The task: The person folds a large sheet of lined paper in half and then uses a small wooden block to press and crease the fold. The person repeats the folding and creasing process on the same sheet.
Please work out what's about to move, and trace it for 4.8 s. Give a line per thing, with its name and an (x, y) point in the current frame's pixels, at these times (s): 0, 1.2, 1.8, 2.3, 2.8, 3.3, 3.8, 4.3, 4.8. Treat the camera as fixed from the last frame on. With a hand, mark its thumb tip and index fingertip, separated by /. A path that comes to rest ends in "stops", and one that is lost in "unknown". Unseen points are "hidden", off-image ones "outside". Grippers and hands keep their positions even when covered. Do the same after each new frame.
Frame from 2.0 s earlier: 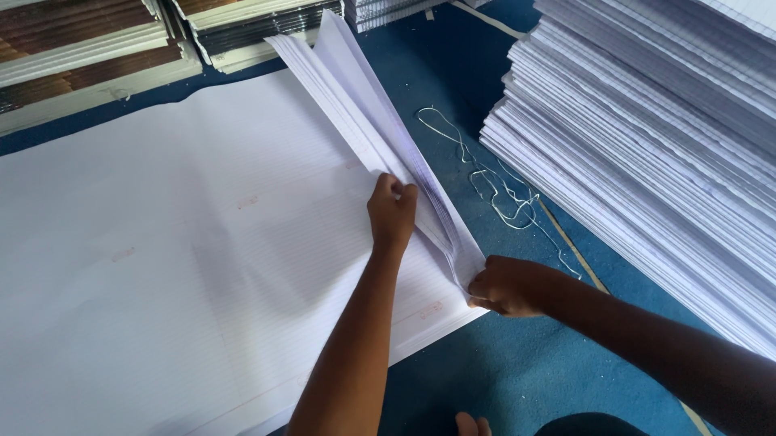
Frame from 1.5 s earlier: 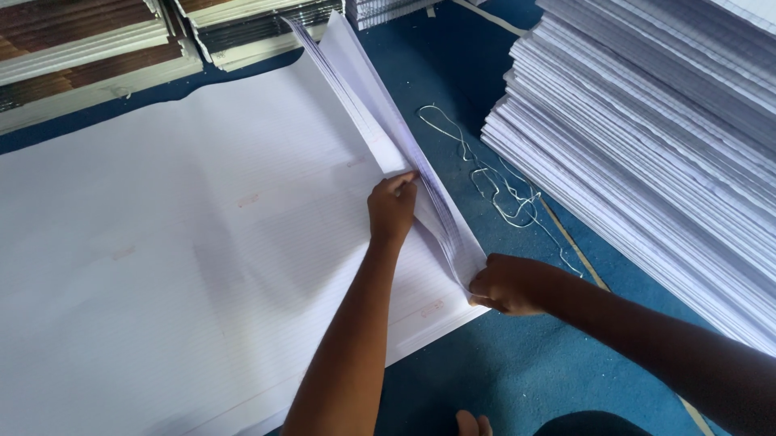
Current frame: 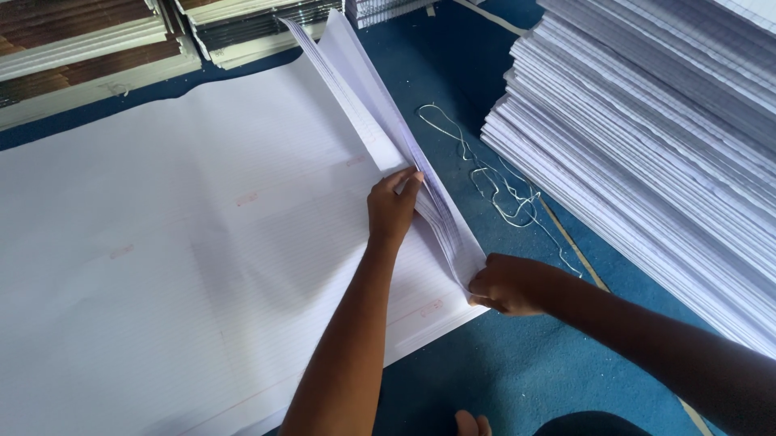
left hand: (419, 176)/(416, 171) (412, 174)/(410, 195) (412, 173)/(408, 160) (416, 169)/(408, 162) (416, 179)/(399, 156) (416, 172)/(404, 161) stops

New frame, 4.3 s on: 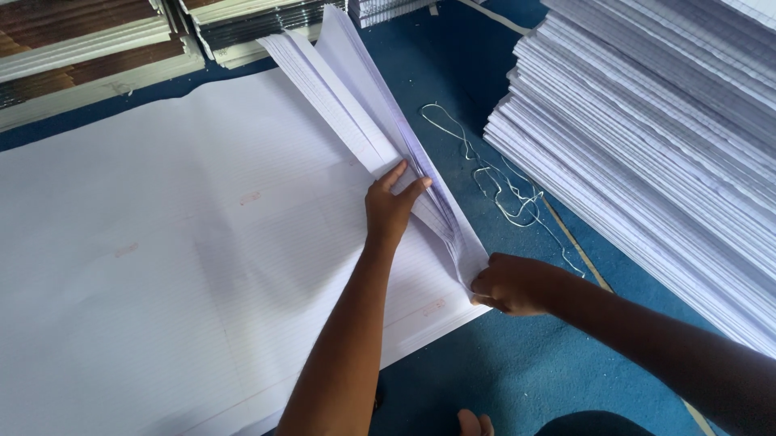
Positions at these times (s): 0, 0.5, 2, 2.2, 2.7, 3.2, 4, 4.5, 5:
sheaf of large white lined paper: (213, 242) (214, 243) (213, 243) (212, 243) (215, 241) (219, 241) (220, 245) (228, 260) (227, 264)
left hand: (429, 181)/(408, 164) (429, 182)/(410, 163) (434, 182)/(410, 164) (433, 182)/(411, 164) (421, 186)/(417, 188) (408, 187)/(399, 196) (409, 212)/(410, 207) (380, 405)/(362, 374) (390, 421)/(379, 389)
right hand: (479, 313)/(476, 301) (482, 314)/(475, 300) (479, 309)/(482, 295) (480, 314)/(478, 297) (479, 314)/(477, 299) (420, 208)/(438, 208) (457, 215)/(467, 211) (460, 226)/(471, 198) (463, 236)/(468, 197)

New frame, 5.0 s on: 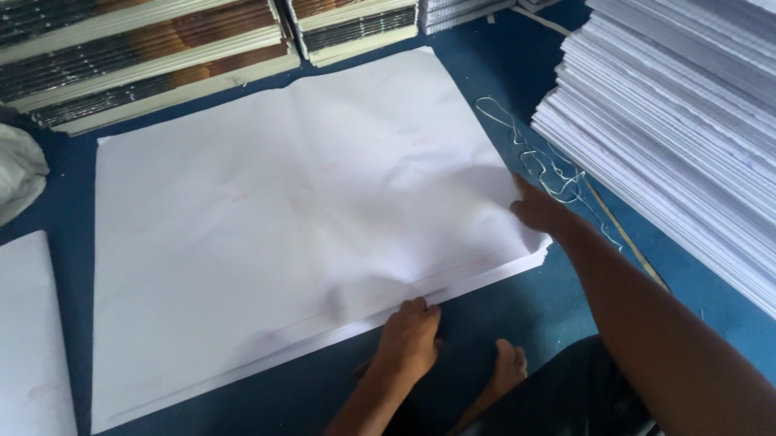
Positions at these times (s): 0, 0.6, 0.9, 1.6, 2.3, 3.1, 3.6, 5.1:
sheaf of large white lined paper: (313, 208) (309, 208) (308, 202) (297, 195) (299, 190) (298, 185) (296, 182) (296, 177)
left hand: (441, 345)/(433, 319) (391, 268)/(415, 266) (323, 296)/(329, 289) (85, 357)/(90, 356) (105, 358)/(81, 348) (102, 306)/(71, 301) (96, 305)/(68, 296) (62, 174)/(38, 177)
right hand: (512, 203)/(519, 170) (511, 184)/(521, 168) (511, 181)/(521, 160) (506, 196)/(513, 176) (493, 185)/(505, 169) (485, 165)/(495, 137) (481, 165)/(490, 146) (433, 62)/(455, 67)

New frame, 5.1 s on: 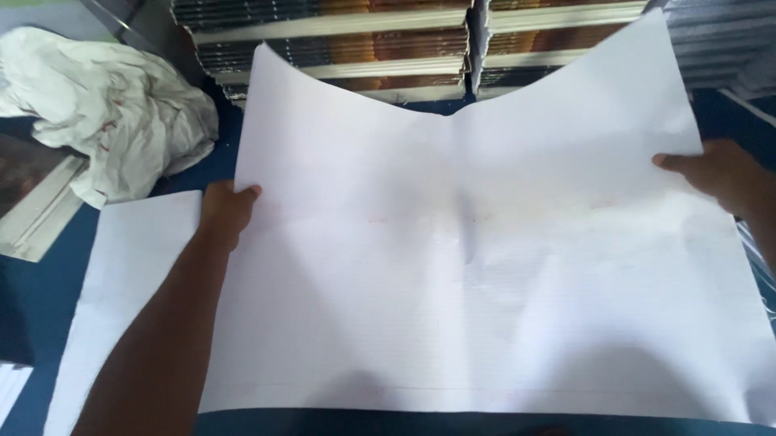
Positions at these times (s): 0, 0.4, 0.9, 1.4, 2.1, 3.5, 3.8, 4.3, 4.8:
sheaf of large white lined paper: (461, 248) (469, 187) (520, 77) (485, 102) (472, 229) (462, 265) (466, 262) (496, 259) (535, 261)
left hand: (257, 188)/(236, 182) (205, 141)/(205, 136) (166, 129)/(163, 106) (205, 197)/(205, 184) (232, 177)/(218, 175) (244, 256)/(235, 252) (242, 273)/(235, 270) (262, 272)/(255, 269) (309, 268)/(302, 266)
right hand: (655, 163)/(679, 173) (726, 95)/(739, 103) outside (772, 163)/outside (703, 138)/(724, 127) (685, 265)/(700, 281) (693, 283)/(716, 294) (764, 233)/(758, 253) outside/(767, 211)

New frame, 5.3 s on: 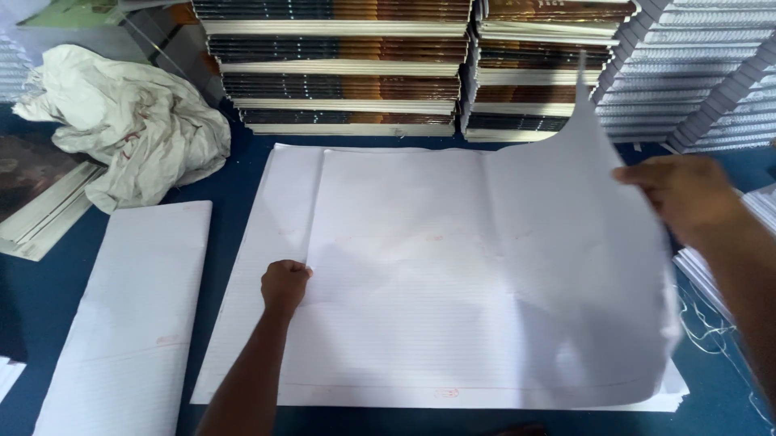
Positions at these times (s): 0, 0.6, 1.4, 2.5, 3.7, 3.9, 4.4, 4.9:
sheaf of large white lined paper: (500, 266) (420, 279) (420, 264) (413, 265) (402, 269) (404, 269) (405, 270) (396, 270)
left hand: (310, 271)/(304, 272) (299, 276)/(299, 274) (326, 273)/(314, 282) (308, 274)/(303, 277) (304, 281)/(297, 279) (305, 280)/(298, 279) (303, 278)/(297, 277) (293, 281)/(287, 271)
right hand: (623, 173)/(622, 181) (337, 255)/(340, 264) (325, 283)/(329, 290) (496, 250)/(503, 266) (469, 256)/(495, 239) (471, 257)/(498, 240) (487, 249)/(497, 238) (472, 261)/(490, 233)

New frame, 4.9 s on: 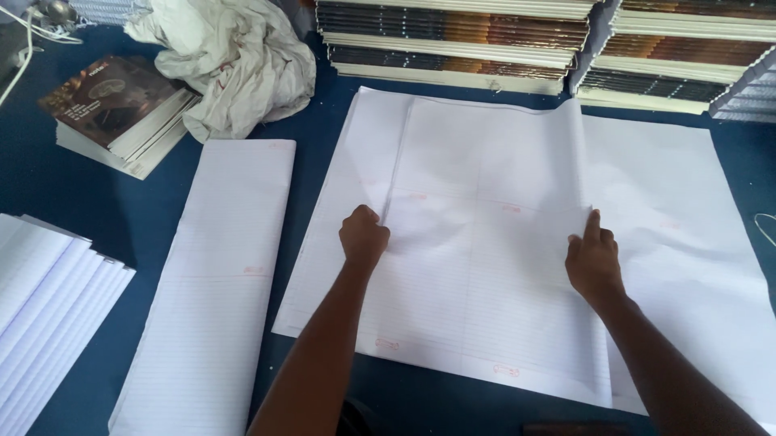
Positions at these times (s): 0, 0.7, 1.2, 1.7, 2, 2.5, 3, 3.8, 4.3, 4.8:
small brown wooden block: (572, 429) (572, 429) (572, 429) (572, 429) (572, 429) (572, 429) outside outside outside (593, 298)
left hand: (378, 232)/(374, 221) (374, 234)/(373, 224) (373, 231)/(374, 224) (389, 232)/(395, 217) (430, 264)/(401, 232) (434, 267)/(426, 216) stops
right hand: (571, 240)/(599, 212) (572, 237)/(595, 209) (564, 247)/(589, 218) (563, 248)/(590, 220) (569, 265)/(594, 230) (572, 338)/(564, 323) outside/(565, 434) outside outside (608, 307)/(580, 278)

